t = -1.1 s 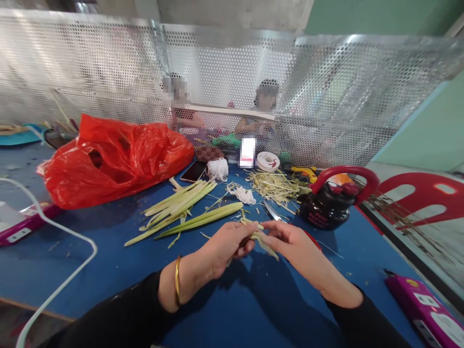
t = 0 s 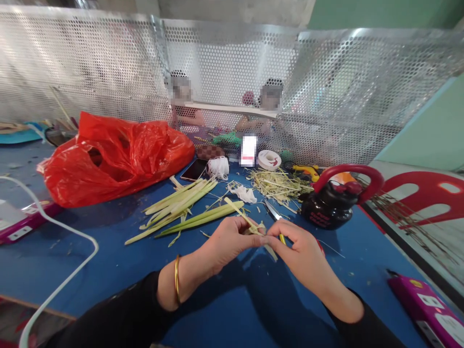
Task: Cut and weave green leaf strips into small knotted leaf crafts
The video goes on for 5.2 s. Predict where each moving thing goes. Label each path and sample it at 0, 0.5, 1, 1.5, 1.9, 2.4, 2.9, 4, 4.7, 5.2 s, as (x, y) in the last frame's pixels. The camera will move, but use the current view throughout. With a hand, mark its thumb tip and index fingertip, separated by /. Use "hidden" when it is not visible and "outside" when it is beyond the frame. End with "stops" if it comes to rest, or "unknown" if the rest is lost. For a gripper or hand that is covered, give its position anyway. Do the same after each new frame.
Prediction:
pale green knotted leaf strip: (260, 230) (259, 228) (258, 227) (263, 230) (261, 235) (264, 240) (269, 251) (259, 224) (259, 221) (265, 227)
left hand: (276, 241)/(265, 236) (265, 228)/(256, 234) (262, 220)/(257, 230) (266, 226)/(265, 235) (268, 237)/(262, 247) (272, 245)/(265, 262) (275, 253)/(269, 265) (267, 232)/(259, 223) (267, 227)/(262, 221) (272, 233)/(269, 228)
right hand: (265, 235)/(271, 248) (270, 234)/(274, 251) (276, 230)/(274, 246) (282, 221)/(268, 224) (270, 231)/(270, 241) (266, 230)/(261, 234) (270, 227)/(268, 231) (254, 248)/(262, 269) (254, 247)/(259, 265) (267, 231)/(268, 238)

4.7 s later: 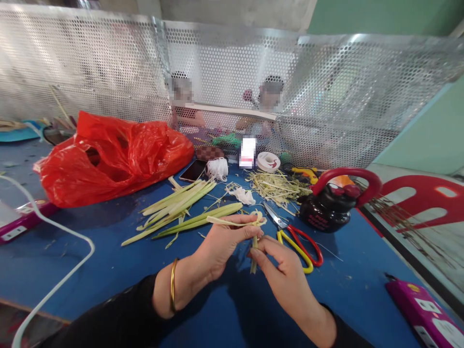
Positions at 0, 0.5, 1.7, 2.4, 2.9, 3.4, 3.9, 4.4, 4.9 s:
pale green knotted leaf strip: (257, 223) (263, 230) (262, 237) (266, 248) (264, 244) (264, 240) (259, 235) (261, 236) (265, 236)
left hand: (265, 230)/(260, 224) (270, 236)/(267, 231) (265, 235)/(262, 236) (274, 246)/(272, 245) (270, 239)/(262, 248) (268, 233)/(260, 239) (265, 231)/(256, 234) (266, 231)/(260, 234) (267, 234)/(262, 230)
right hand: (251, 249)/(257, 268) (265, 234)/(266, 240) (268, 237)/(267, 244) (269, 232)/(262, 230) (269, 237)/(270, 246) (275, 233)/(270, 237) (256, 254)/(246, 251) (258, 252)/(254, 259) (262, 258)/(256, 267)

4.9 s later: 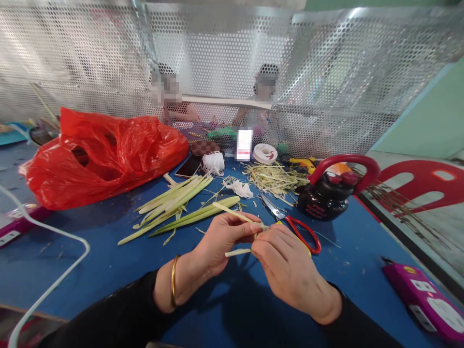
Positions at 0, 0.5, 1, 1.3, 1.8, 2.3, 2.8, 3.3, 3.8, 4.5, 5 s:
pale green knotted leaf strip: (261, 228) (258, 225) (260, 225) (261, 228) (261, 236) (261, 229) (257, 242) (264, 236) (260, 240) (255, 233) (255, 231)
left hand: (263, 226)/(258, 222) (259, 216)/(255, 226) (262, 220)/(261, 222) (265, 227)/(263, 224) (267, 231)/(260, 232) (267, 229)/(262, 229) (270, 252)/(268, 232) (268, 235)/(260, 228) (267, 246)/(260, 257) (257, 222)/(253, 232) (258, 224)/(258, 228)
right hand: (259, 249)/(253, 259) (258, 249)/(249, 252) (255, 247)/(246, 247) (272, 226)/(267, 213) (268, 228)/(267, 241) (262, 229)/(263, 227) (258, 232)/(258, 239) (264, 222)/(267, 229) (261, 230)/(265, 238) (258, 230)/(260, 245) (254, 232)/(263, 249)

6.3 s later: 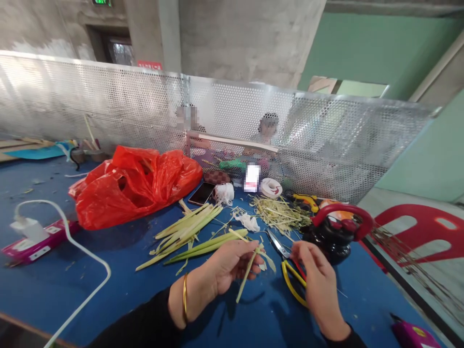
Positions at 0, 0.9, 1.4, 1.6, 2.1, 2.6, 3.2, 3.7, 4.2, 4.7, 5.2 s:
pale green knotted leaf strip: (257, 250) (269, 285) (252, 255) (252, 254) (253, 253) (256, 259) (261, 262) (258, 263) (257, 260) (260, 264) (266, 264)
left hand: (259, 242)/(259, 253) (274, 285)/(269, 293) (258, 250)/(258, 259) (258, 247)/(258, 259) (257, 249)/(258, 255) (262, 254)/(259, 264) (265, 253)/(263, 264) (264, 258)/(261, 264) (257, 254)/(255, 257) (264, 257)/(261, 262) (272, 262)/(270, 269)
right hand: (299, 245)/(293, 246) (261, 269)/(262, 280) (258, 282)/(247, 276) (257, 279)/(248, 278) (261, 279)/(252, 271) (252, 289)/(240, 284) (262, 257)/(264, 270) (265, 265)/(263, 264) (265, 267)/(257, 267) (270, 266)/(260, 266) (268, 256)/(270, 266)

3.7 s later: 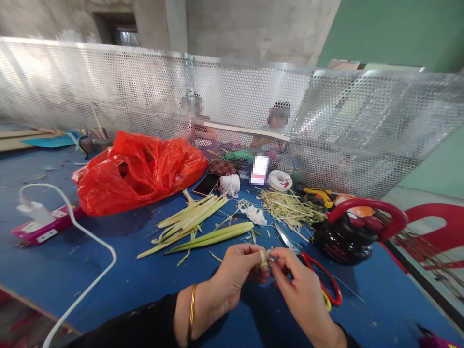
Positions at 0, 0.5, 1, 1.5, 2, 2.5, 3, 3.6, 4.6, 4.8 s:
left hand: (271, 254)/(268, 260) (263, 250)/(261, 253) (271, 253)/(267, 258) (280, 260)/(277, 266) (273, 252)/(271, 256) (272, 260)/(272, 263) (269, 266)/(269, 267) (267, 257)/(267, 261) (273, 261)/(276, 264) (273, 260)/(276, 262)
right hand: (271, 261)/(269, 260) (271, 263)/(262, 263) (277, 263)/(266, 263) (275, 252)/(277, 263) (273, 255)/(274, 259) (271, 251)/(266, 253) (292, 245)/(289, 247) (276, 258)/(272, 262) (282, 262)/(282, 272) (282, 263)/(284, 274)

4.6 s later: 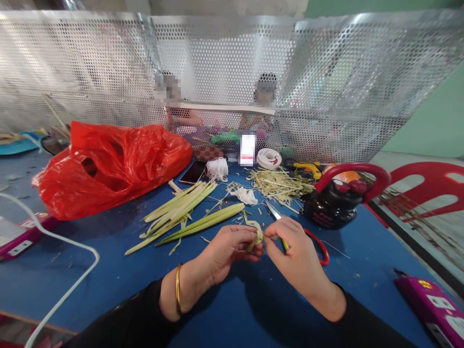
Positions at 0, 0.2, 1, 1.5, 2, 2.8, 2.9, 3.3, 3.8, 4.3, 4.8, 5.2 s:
pale green knotted leaf strip: (257, 236) (260, 236) (262, 241) (267, 262) (269, 264) (277, 285) (278, 289) (255, 237) (248, 226) (259, 240) stops
left hand: (260, 238)/(264, 240) (260, 237)/(264, 238) (263, 242)/(265, 245) (262, 264)/(267, 261) (268, 267)/(273, 268) (292, 289)/(282, 296) (292, 293)/(284, 303) (265, 235)/(263, 247) (252, 226)/(258, 230) (265, 242)/(267, 251) (262, 230)/(258, 252) (260, 231)/(254, 254)
right hand: (270, 237)/(269, 246) (270, 238)/(272, 248) (266, 231)/(265, 237) (260, 251)/(258, 259) (259, 239)/(259, 246) (254, 241)/(254, 248) (253, 241)/(253, 247) (267, 229)/(267, 231) (260, 238)/(263, 245) (259, 231)/(258, 244) (262, 231)/(257, 237) (267, 229)/(259, 229)

